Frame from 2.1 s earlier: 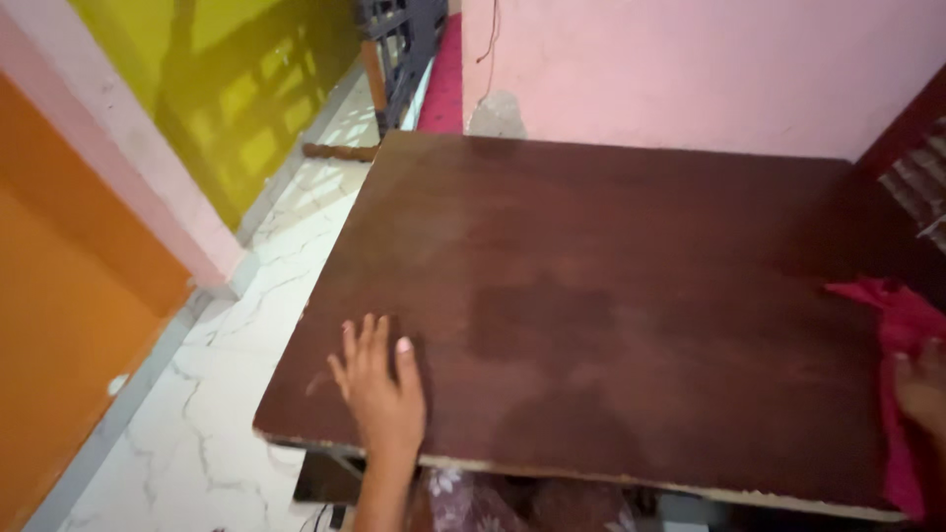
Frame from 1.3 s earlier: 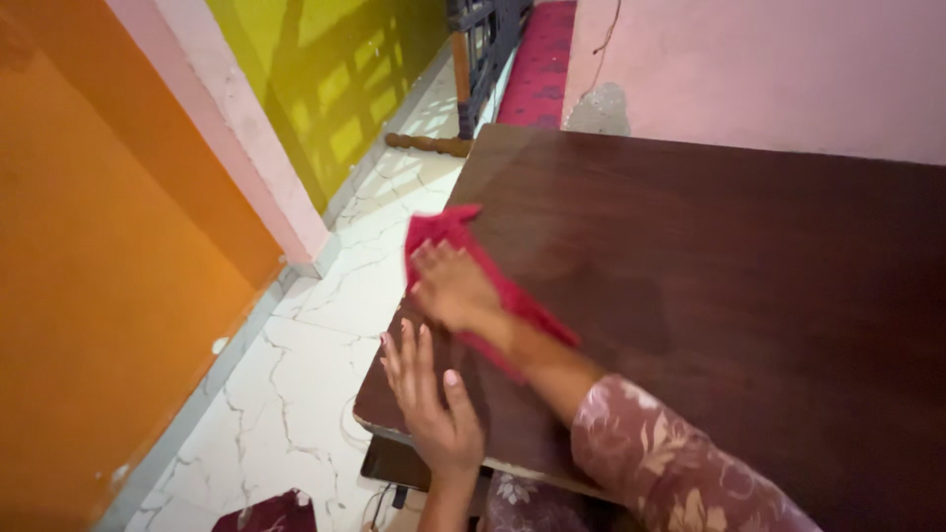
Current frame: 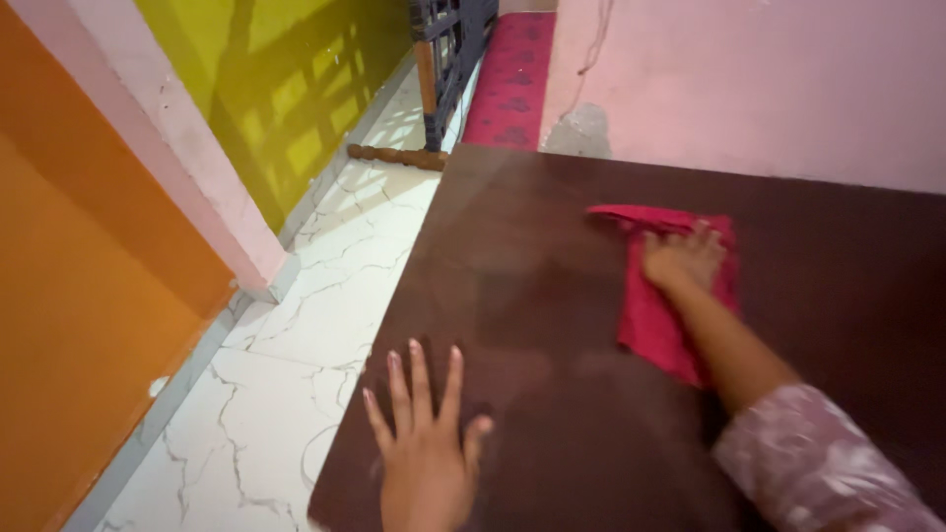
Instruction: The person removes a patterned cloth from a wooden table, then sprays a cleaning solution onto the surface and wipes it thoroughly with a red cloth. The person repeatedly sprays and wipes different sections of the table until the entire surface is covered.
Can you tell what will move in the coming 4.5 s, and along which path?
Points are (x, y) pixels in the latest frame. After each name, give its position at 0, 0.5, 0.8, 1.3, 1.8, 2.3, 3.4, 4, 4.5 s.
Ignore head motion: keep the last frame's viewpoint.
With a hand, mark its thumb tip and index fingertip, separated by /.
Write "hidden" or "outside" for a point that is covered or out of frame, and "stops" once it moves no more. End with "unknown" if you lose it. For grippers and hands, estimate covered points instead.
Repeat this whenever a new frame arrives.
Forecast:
red cloth: (674, 284) (499, 184) (497, 204) (445, 359) outside (887, 376) (720, 310) outside (560, 440)
left hand: (489, 415)/(454, 350) (485, 442)/(452, 397) (487, 428)/(458, 375) (483, 412)/(448, 347) (520, 454)/(484, 384) (600, 452)/(570, 379) (599, 462)/(581, 391) (601, 462)/(580, 387) (572, 514)/(536, 405)
right hand: (648, 235)/(678, 229) (465, 154)/(485, 136) (456, 189)/(464, 161) (385, 377)/(375, 319) outside/(581, 520) (853, 317)/(903, 299) (696, 279)/(733, 249) outside (500, 430)/(506, 373)

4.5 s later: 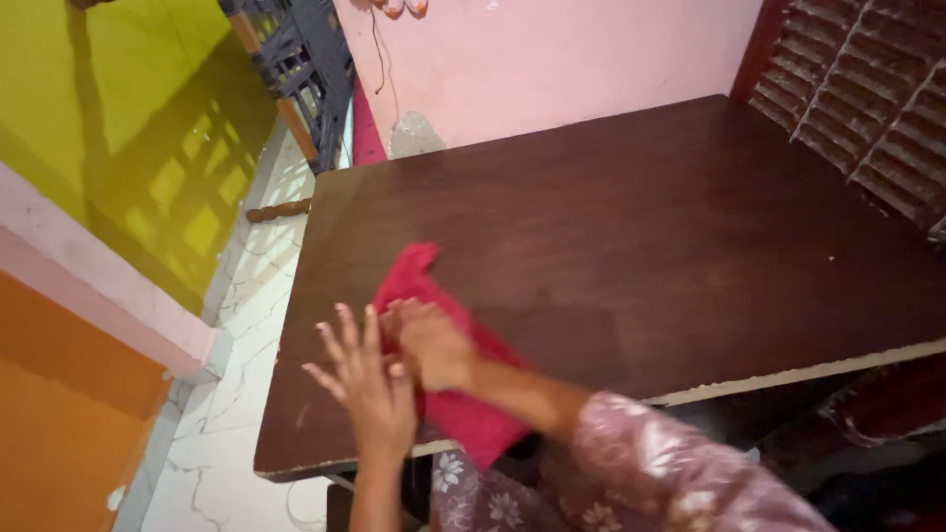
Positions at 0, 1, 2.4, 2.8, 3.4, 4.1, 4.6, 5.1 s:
red cloth: (440, 352) (807, 300) (365, 354) (364, 248) (357, 212) (581, 184) (725, 176) (514, 177)
left hand: (400, 357)/(369, 306) (461, 354)/(432, 314) (282, 345)/(255, 307) (445, 341)/(408, 301) unknown
right hand: (392, 359)/(386, 318) (765, 270)/(777, 234) (309, 358)/(286, 341) (328, 232)/(333, 204) (326, 192)/(340, 166) (554, 162)/(571, 137) (705, 151)/(739, 133) (489, 193)/(491, 173)

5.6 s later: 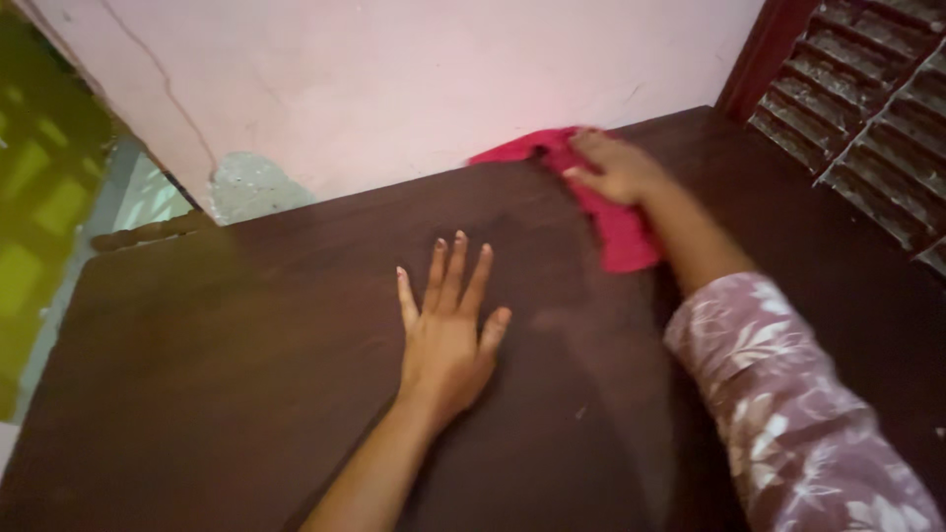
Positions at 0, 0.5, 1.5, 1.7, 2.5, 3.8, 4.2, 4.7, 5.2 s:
red cloth: (599, 189) (715, 181) outside outside outside (706, 219) (596, 298) (469, 359) (483, 233)
left hand: (509, 314)/(487, 249) (570, 365)/(566, 288) outside/(760, 513) outside/(694, 514) (570, 503)/(553, 416) (613, 437)/(585, 355) (608, 407)/(586, 326) (491, 344)/(463, 273) (472, 391)/(445, 316)
right hand: (570, 174)/(576, 136) (689, 142)/(723, 115) outside (923, 378)/outside outside/(467, 509) (668, 193)/(698, 162) (538, 285)/(542, 237) (392, 361)/(373, 310) (455, 210)/(460, 172)

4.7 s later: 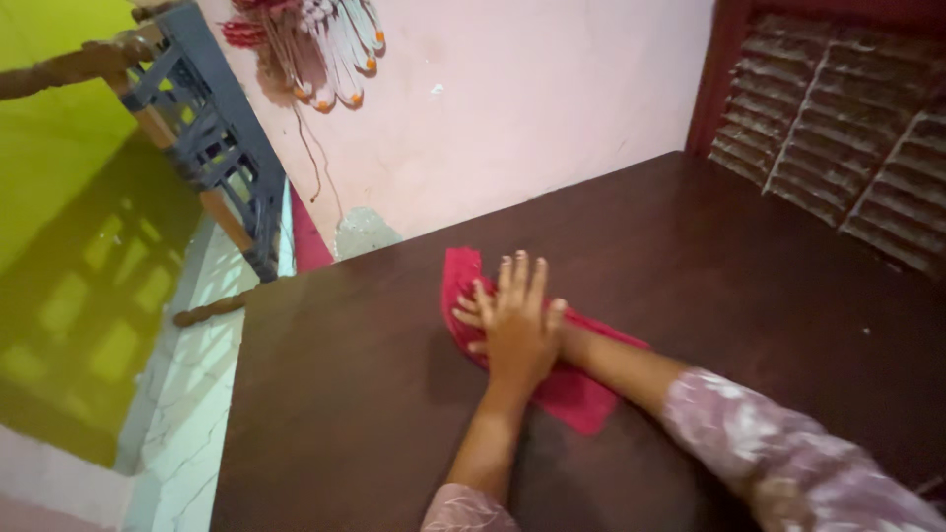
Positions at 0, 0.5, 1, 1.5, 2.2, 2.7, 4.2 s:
red cloth: (532, 343) (531, 255) (697, 205) (656, 215) (338, 301) (395, 305) (565, 295)
left hand: (563, 303)/(542, 258) (551, 339)/(529, 290) (558, 339)/(536, 289) (547, 306)/(518, 274) (248, 334)/(230, 336) (369, 317)/(345, 306) (359, 366)/(346, 349)
right hand: (473, 348)/(458, 309) (510, 237)/(510, 211) (677, 175)/(694, 152) (620, 196)/(641, 172) (284, 329)/(282, 296) (375, 319)/(368, 288) (515, 297)/(527, 265)

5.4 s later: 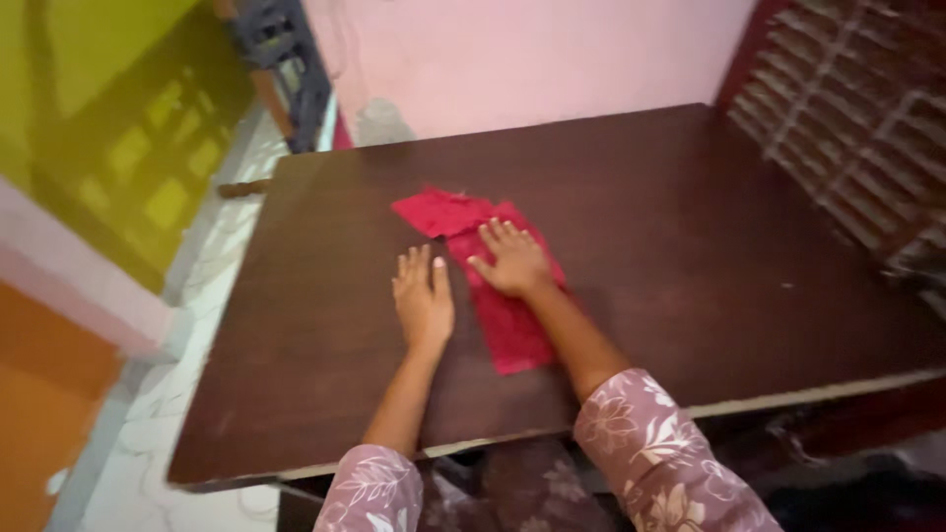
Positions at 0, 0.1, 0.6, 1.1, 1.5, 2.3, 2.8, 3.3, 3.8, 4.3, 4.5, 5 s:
red cloth: (500, 273) (550, 270) (798, 280) (715, 304) (473, 320) (348, 409) (647, 344) (818, 314) (638, 278) (346, 305) (316, 314) (511, 237)
left hand: (439, 264)/(423, 246) (496, 269)/(479, 246) (632, 308)/(615, 270) (563, 308)/(551, 278) (347, 339)/(339, 312) (277, 377)/(265, 351) (599, 348)/(577, 309) (668, 346)/(647, 310) (484, 317)/(471, 290) (318, 330)/(305, 307) (316, 329)/(304, 308) (460, 311)/(442, 287)
right hand: (471, 260)/(486, 223) (528, 252)/(545, 217) (765, 257)/(795, 227) (661, 283)/(684, 249) (421, 318)/(432, 273) (325, 438)/(303, 388) (634, 360)/(635, 307) (789, 297)/(824, 266) (582, 261)/(605, 225) (289, 315)/(298, 269) (268, 329)/(275, 284) (486, 217)/(509, 187)

